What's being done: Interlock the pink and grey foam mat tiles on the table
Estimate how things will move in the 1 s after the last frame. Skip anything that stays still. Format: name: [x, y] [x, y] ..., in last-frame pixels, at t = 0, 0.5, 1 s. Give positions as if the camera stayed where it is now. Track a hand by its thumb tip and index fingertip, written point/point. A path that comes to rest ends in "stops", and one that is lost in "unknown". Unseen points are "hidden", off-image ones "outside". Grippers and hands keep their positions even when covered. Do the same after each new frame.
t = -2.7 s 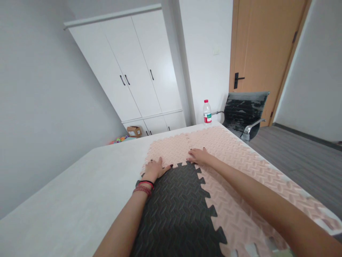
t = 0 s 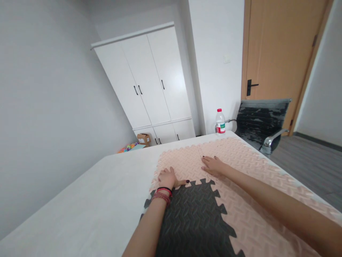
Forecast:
right hand: [202, 167]/[201, 160] [200, 162]/[201, 155] [198, 184]/[198, 171]

